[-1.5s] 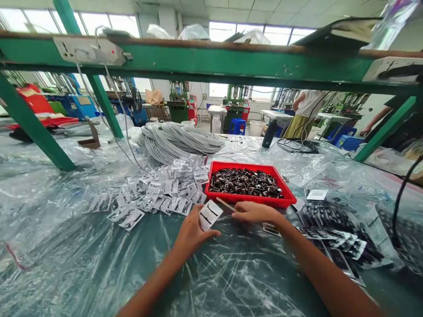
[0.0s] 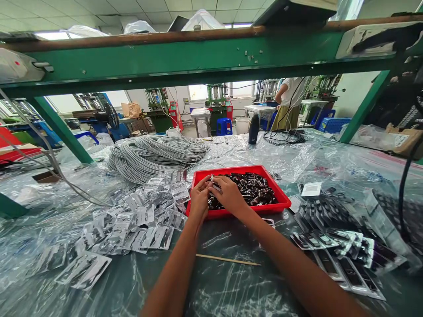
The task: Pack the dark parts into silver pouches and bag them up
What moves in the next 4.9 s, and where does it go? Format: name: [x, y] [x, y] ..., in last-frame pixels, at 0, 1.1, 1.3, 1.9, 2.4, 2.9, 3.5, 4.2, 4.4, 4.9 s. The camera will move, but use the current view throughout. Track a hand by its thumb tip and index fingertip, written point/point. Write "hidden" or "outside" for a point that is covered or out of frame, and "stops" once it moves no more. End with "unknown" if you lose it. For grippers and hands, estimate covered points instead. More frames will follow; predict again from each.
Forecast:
wooden stick: [227, 260] [227, 260] [227, 260] [227, 260] [214, 263] outside [303, 303] outside [336, 311] [214, 221]
silver blister pouch: [211, 181] [212, 184] [214, 180] [201, 178] hidden hidden hidden hidden hidden hidden
silver blister pouch: [268, 225] [268, 225] [268, 225] [268, 225] [268, 225] [270, 237] outside [209, 304] [205, 268] [205, 258]
left hand: [215, 183]/[211, 176] [213, 182]/[212, 179] [215, 183]/[215, 185] [197, 180]/[197, 180] [176, 181]/[179, 175] [267, 250]/[271, 245] outside/[242, 286] [201, 279]/[215, 280] [199, 264]/[197, 236] [214, 275]/[203, 251]
right hand: [211, 187]/[209, 183] [210, 190]/[212, 190] [215, 187]/[214, 182] [223, 184]/[215, 181] [232, 269]/[226, 266] outside outside outside [284, 283]/outside [198, 216]/[207, 241]

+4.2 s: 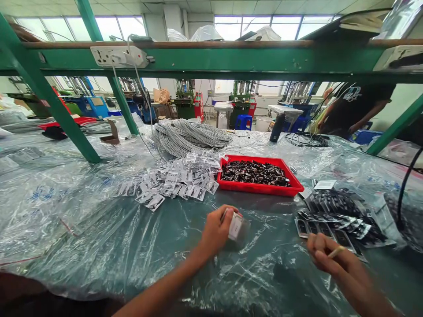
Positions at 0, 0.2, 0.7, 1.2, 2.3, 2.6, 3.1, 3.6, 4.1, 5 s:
wooden stick: [334, 253] [322, 225] [241, 182] [235, 189] [252, 181] [242, 183] [246, 192] [249, 199] stops
silver blister pouch: [235, 226] [228, 215] [225, 212] [220, 211] [229, 210] [228, 212] [229, 192] [240, 164] [239, 171] [241, 170]
left hand: [232, 210]/[239, 217] [224, 211]/[222, 195] [232, 223]/[224, 208] [228, 218]/[222, 210] [229, 219]/[224, 208] [230, 218]/[225, 209] [232, 203]/[224, 188] unknown
right hand: [313, 247]/[321, 263] [293, 209]/[301, 236] [231, 176]/[234, 195] [218, 192]/[229, 206] [237, 177]/[242, 189] [227, 188]/[238, 197] [246, 194]/[243, 182] [242, 164]/[237, 156] [246, 167]/[244, 168] [243, 170]/[241, 169]

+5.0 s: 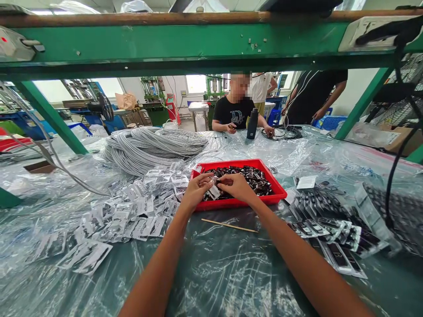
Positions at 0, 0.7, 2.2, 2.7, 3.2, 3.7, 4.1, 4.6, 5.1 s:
wooden stick: [229, 225] [229, 225] [229, 225] [217, 247] [286, 227] [255, 218] [220, 208] [216, 222] [225, 212]
silver blister pouch: [214, 188] [212, 179] [186, 169] hidden hidden hidden hidden hidden hidden
silver blister pouch: hidden hidden hidden [290, 241] [291, 238] [218, 248] [216, 245] [207, 248] [212, 249]
left hand: [216, 183]/[214, 176] [210, 183]/[211, 180] [184, 170]/[181, 171] [152, 164]/[148, 157] [210, 226]/[211, 221] [204, 255]/[204, 228] [217, 258]/[211, 237] [215, 255]/[210, 245] [216, 259]/[212, 241]
right hand: [218, 186]/[216, 185] [217, 186]/[208, 181] [220, 177]/[215, 171] [232, 249]/[229, 245] [301, 231]/[297, 227] [208, 216]/[209, 216] [207, 204]/[210, 227] [199, 227]/[209, 244] [209, 209]/[217, 226]

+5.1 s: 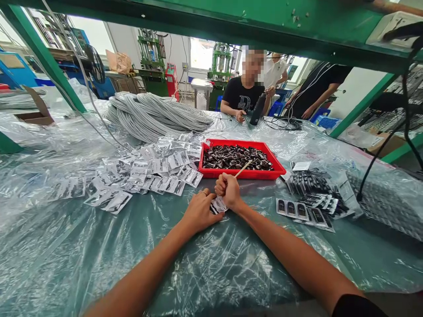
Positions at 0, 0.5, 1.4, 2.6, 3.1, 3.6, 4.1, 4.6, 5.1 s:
wooden stick: [239, 173] [233, 174] [255, 166] [240, 191] [248, 186] stops
silver blister pouch: [219, 205] [217, 206] [229, 202] [219, 200] [223, 143] [228, 155] [227, 157] [228, 155] [225, 150]
left hand: [222, 213]/[217, 201] [221, 212]/[218, 204] [232, 209]/[227, 194] [222, 193]/[219, 191] [226, 142]/[221, 142] [226, 152]/[224, 149] [229, 153]/[225, 154] [230, 148]/[227, 150] [222, 150]/[220, 152]
right hand: [222, 172]/[226, 187] [216, 177]/[221, 190] [235, 166]/[242, 179] [246, 194]/[243, 192] [221, 144]/[220, 142] [237, 147]/[233, 146] [227, 156]/[223, 154] [228, 150]/[225, 151] [238, 147]/[232, 143]

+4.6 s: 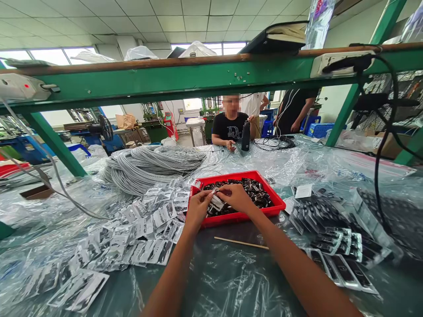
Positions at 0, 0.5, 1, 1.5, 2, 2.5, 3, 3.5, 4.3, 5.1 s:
wooden stick: [243, 243] [243, 243] [243, 243] [243, 243] [238, 251] [303, 269] [228, 239] [229, 225] [201, 235] [198, 234]
silver blister pouch: [216, 201] [214, 193] [212, 190] [174, 184] hidden hidden hidden hidden hidden hidden
silver blister pouch: hidden hidden hidden hidden hidden [285, 263] [220, 254] [217, 253] [210, 260] [208, 262]
silver blister pouch: hidden hidden hidden hidden hidden [298, 267] [256, 307] stops
left hand: [217, 193]/[216, 192] [211, 193]/[211, 194] [212, 194]/[212, 191] [168, 191]/[168, 185] [167, 185]/[169, 181] [217, 211]/[217, 209] [205, 257]/[209, 245] [222, 273]/[213, 244] [218, 270]/[210, 253] [217, 268]/[211, 255]
right hand: [217, 193]/[215, 194] [228, 186]/[222, 183] [210, 196]/[209, 194] [226, 184]/[219, 179] [252, 255]/[244, 254] [309, 280]/[292, 259] [235, 248]/[235, 247] [221, 217]/[231, 236] [192, 230]/[206, 248] [188, 236]/[203, 252]

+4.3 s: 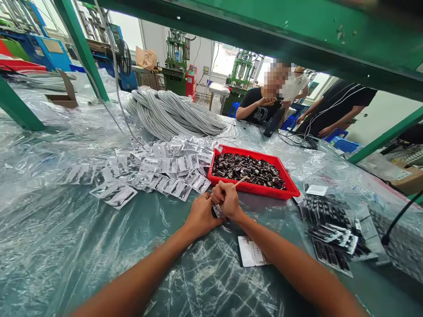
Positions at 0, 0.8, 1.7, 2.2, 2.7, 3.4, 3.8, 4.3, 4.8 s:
wooden stick: [235, 185] [232, 183] [244, 181] [259, 176] [249, 180] [251, 177] [245, 213] stops
silver blister pouch: [217, 210] [216, 211] [222, 210] [224, 206] [226, 209] [225, 207] [221, 195] [238, 168] [233, 163]
left hand: [223, 219]/[218, 206] [224, 218]/[219, 207] [228, 215]/[220, 204] [223, 215]/[216, 204] [229, 214]/[226, 201] [226, 216]/[224, 201] [224, 185]/[221, 187] [247, 158]/[241, 158] [235, 160]/[228, 157]
right hand: [219, 180]/[225, 198] [215, 184]/[223, 200] [228, 178]/[233, 195] [246, 173]/[253, 188] [236, 175]/[239, 191] [240, 178]/[249, 190] [243, 198]/[235, 189] [239, 159]/[240, 163] [240, 164]/[233, 159]

